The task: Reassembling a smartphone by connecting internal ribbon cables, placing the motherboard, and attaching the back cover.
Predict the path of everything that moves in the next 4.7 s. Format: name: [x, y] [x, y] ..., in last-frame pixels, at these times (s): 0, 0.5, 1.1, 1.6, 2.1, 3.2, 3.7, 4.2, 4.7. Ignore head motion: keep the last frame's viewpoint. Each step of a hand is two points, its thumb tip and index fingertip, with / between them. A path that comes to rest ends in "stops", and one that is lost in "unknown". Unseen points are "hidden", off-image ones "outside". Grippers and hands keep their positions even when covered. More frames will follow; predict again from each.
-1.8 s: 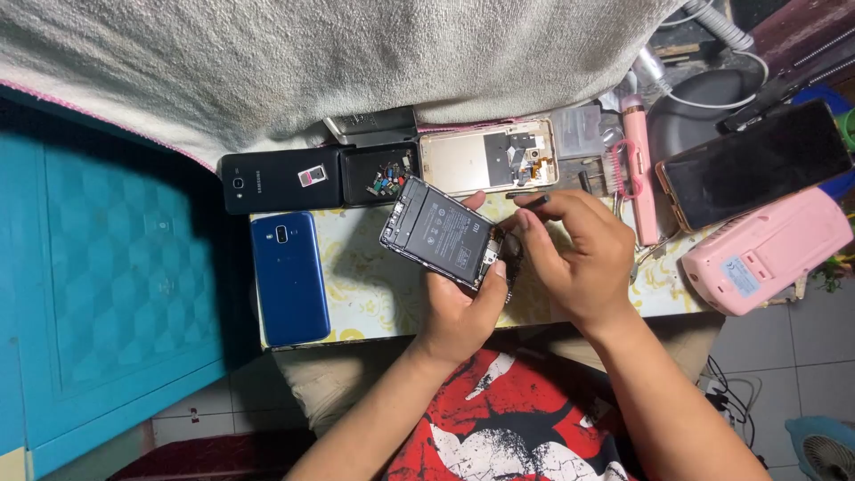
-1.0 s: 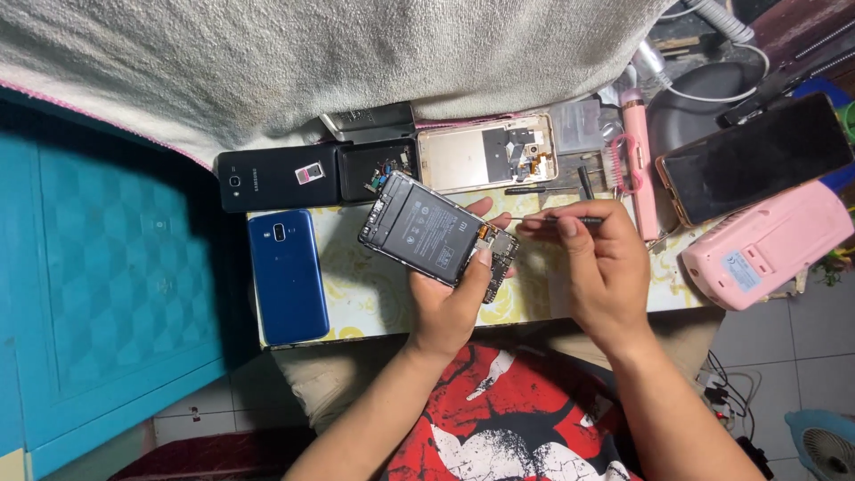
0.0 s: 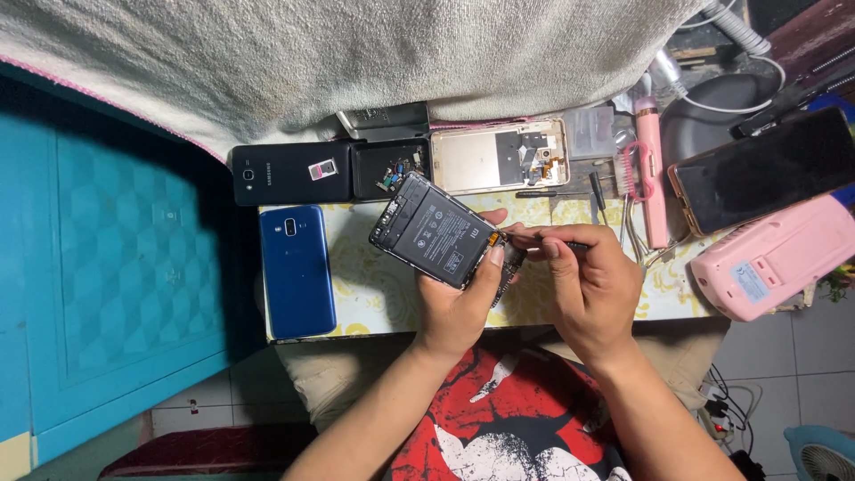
opened smartphone with exposed battery: [444, 237] [449, 242] [455, 242] [455, 239] [464, 239] [434, 259] [430, 290] [440, 332] [428, 263]
small black precision screwdriver: [548, 242] [548, 245] [540, 243] [535, 242] [531, 245] [607, 233] stops
left hand: [494, 252]/[480, 221] [499, 251]/[486, 225] [501, 251]/[506, 237] [496, 252]/[502, 233] [500, 252]/[508, 234] [502, 303]/[497, 285] [508, 312]/[506, 290] [514, 321]/[487, 320] [475, 278]/[446, 220]
right hand: [550, 236]/[544, 237] [537, 245]/[547, 239] [536, 243]/[586, 261] [566, 258]/[571, 264] [553, 263]/[564, 264] [516, 319]/[522, 290] [533, 315]/[540, 315] [545, 314]/[536, 310] [528, 275]/[548, 228]

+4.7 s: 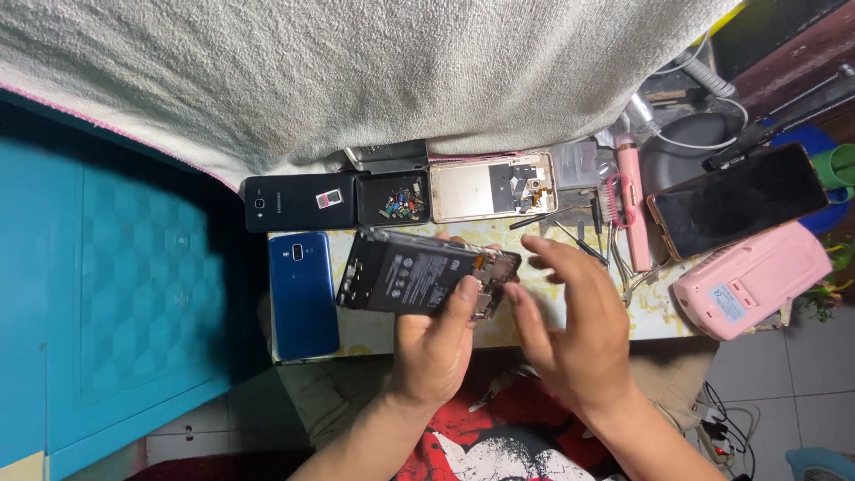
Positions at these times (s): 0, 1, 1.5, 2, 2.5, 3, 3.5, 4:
opened smartphone with exposed battery: [425, 277] [464, 301] [469, 301] [487, 293] [500, 301] stops
small black precision screwdriver: [583, 244] [582, 240] [551, 282] [559, 283] [530, 297] [529, 297] [530, 298] [528, 305]
left hand: [468, 290]/[441, 238] [433, 270]/[505, 259] [440, 278]/[491, 239] [459, 271]/[531, 237] [475, 286]/[540, 249] [474, 286]/[539, 245] [476, 287]/[535, 247] [473, 278]/[507, 218]
right hand: [515, 286]/[532, 243] [587, 251]/[602, 260] [569, 292]/[554, 302] [578, 282]/[549, 282] [548, 315]/[549, 302] [550, 312]/[547, 301] [553, 310]/[553, 299] [535, 321]/[538, 293]

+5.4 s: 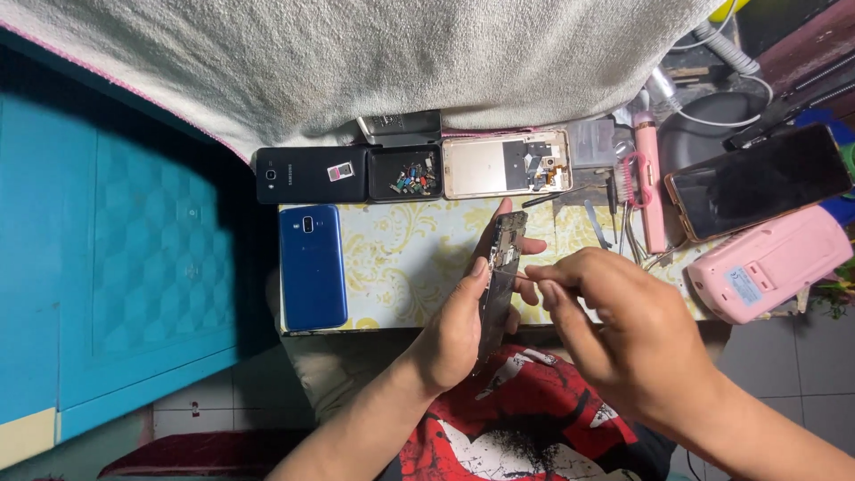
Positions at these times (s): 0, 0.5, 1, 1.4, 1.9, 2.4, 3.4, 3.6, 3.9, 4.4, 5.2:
opened smartphone with exposed battery: [500, 286] [500, 287] [503, 291] [500, 288] [500, 289] [506, 290] [513, 274] [512, 275] [521, 278] [513, 293] [508, 275]
small black precision screwdriver: [537, 279] [540, 281] [549, 282] [543, 277] [538, 281] [532, 287] [531, 286] [526, 286] [539, 290] [577, 267] [543, 257]
left hand: [483, 259]/[507, 207] [481, 260]/[503, 206] [486, 264]/[508, 212] [481, 261]/[503, 207] [481, 263]/[506, 207] [496, 289]/[507, 208] [519, 275]/[512, 210] [517, 273]/[509, 208] [524, 278]/[521, 214] [516, 303]/[513, 213] [506, 286]/[503, 204]
right hand: [549, 295]/[542, 286] [555, 281]/[569, 294] [554, 290]/[536, 272] [559, 283]/[560, 280] [566, 296]/[546, 283] [557, 298]/[535, 279] [563, 310]/[530, 290] [554, 322]/[524, 281] [563, 311]/[558, 289] [582, 274]/[576, 259] [544, 257]/[529, 251]

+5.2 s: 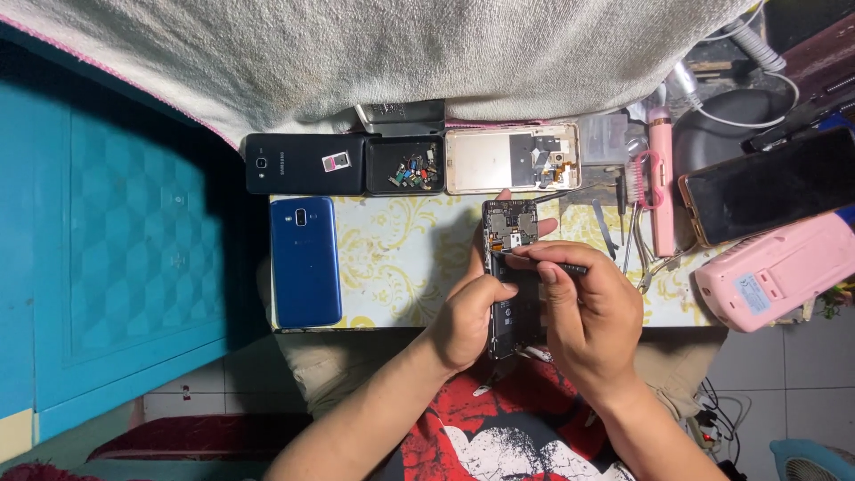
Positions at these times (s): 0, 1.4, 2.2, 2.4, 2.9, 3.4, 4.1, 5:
opened smartphone with exposed battery: [512, 278] [498, 272] [503, 275] [504, 277] [500, 268] [450, 242] [275, 258] [305, 263]
small black precision screwdriver: [550, 263] [532, 262] [524, 263] [535, 266] [518, 256] [599, 236] [470, 350] [458, 329]
left hand: [509, 290]/[508, 203] [499, 289]/[497, 198] [501, 296]/[505, 200] [503, 290]/[504, 202] [499, 281]/[500, 192] [448, 245]/[456, 186] [259, 263]/[256, 205] [296, 265]/[311, 212]
right hand: [552, 264]/[536, 256] [543, 263]/[589, 288] [545, 276]/[529, 268] [515, 284]/[519, 236] [507, 266]/[515, 237] [582, 242]/[598, 209] [430, 309]/[427, 249] [430, 280]/[426, 235]

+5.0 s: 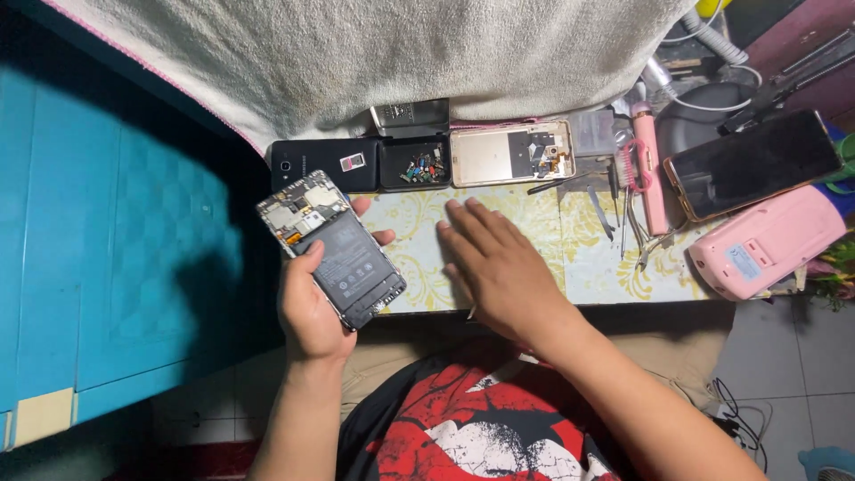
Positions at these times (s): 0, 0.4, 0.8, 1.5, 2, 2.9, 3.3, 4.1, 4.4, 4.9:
opened smartphone with exposed battery: [331, 250] [393, 262] [396, 240] [385, 226] [396, 241] [448, 239] [470, 242] [477, 245] stops
small black precision screwdriver: [473, 313] [532, 220] [556, 189] [551, 189] [553, 206] [532, 280] [566, 235] [565, 208] stops
gold phone back cover: [512, 154] [511, 152] [518, 137] [515, 141] stops
left hand: [324, 250]/[336, 206] [393, 251]/[418, 221] [397, 229]/[416, 210] [387, 219]/[405, 184] [398, 238]/[413, 209] [448, 222]/[449, 210] [479, 212]/[443, 199] [474, 227]/[468, 194] [479, 228]/[477, 197] [477, 237]/[476, 210]
right hand: [444, 267]/[439, 227] [544, 173]/[528, 177] [547, 154]/[551, 146] [544, 154]/[547, 148] [553, 166]/[552, 161] [528, 260]/[544, 240] [581, 247]/[591, 206] [593, 203]/[598, 185] [593, 203]/[589, 191] [528, 171]/[533, 169]

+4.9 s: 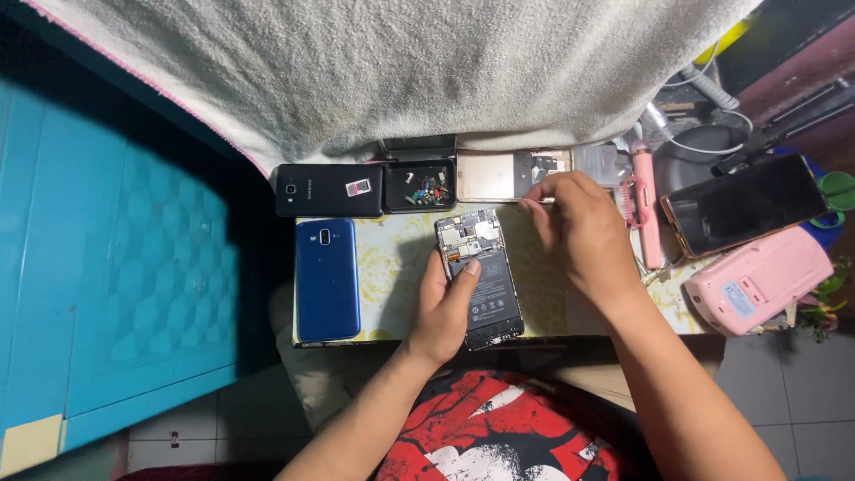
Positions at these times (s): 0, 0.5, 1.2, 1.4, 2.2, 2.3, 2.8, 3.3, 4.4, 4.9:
opened smartphone with exposed battery: [480, 278] [494, 270] [515, 253] [510, 248] [507, 252] stops
small black precision screwdriver: [562, 236] [562, 236] [562, 236] [562, 236] [557, 252] [564, 242] [568, 248] [547, 242] [543, 236] [533, 228]
left hand: [480, 266]/[479, 239] [494, 262]/[498, 234] [526, 248]/[537, 239] [527, 253]/[534, 242] [517, 243]/[525, 244] [515, 240]/[525, 245] [505, 237]/[517, 246] [501, 237]/[513, 246] [503, 233]/[513, 243] [505, 247]/[522, 222]
right hand: [530, 203]/[535, 202] [518, 253]/[519, 253] [538, 248]/[537, 253] [541, 251]/[540, 256] [580, 251]/[577, 244] [584, 246]/[583, 240] [560, 245]/[582, 221] [549, 241]/[575, 207] [541, 236]/[577, 192] [544, 228]/[573, 191]

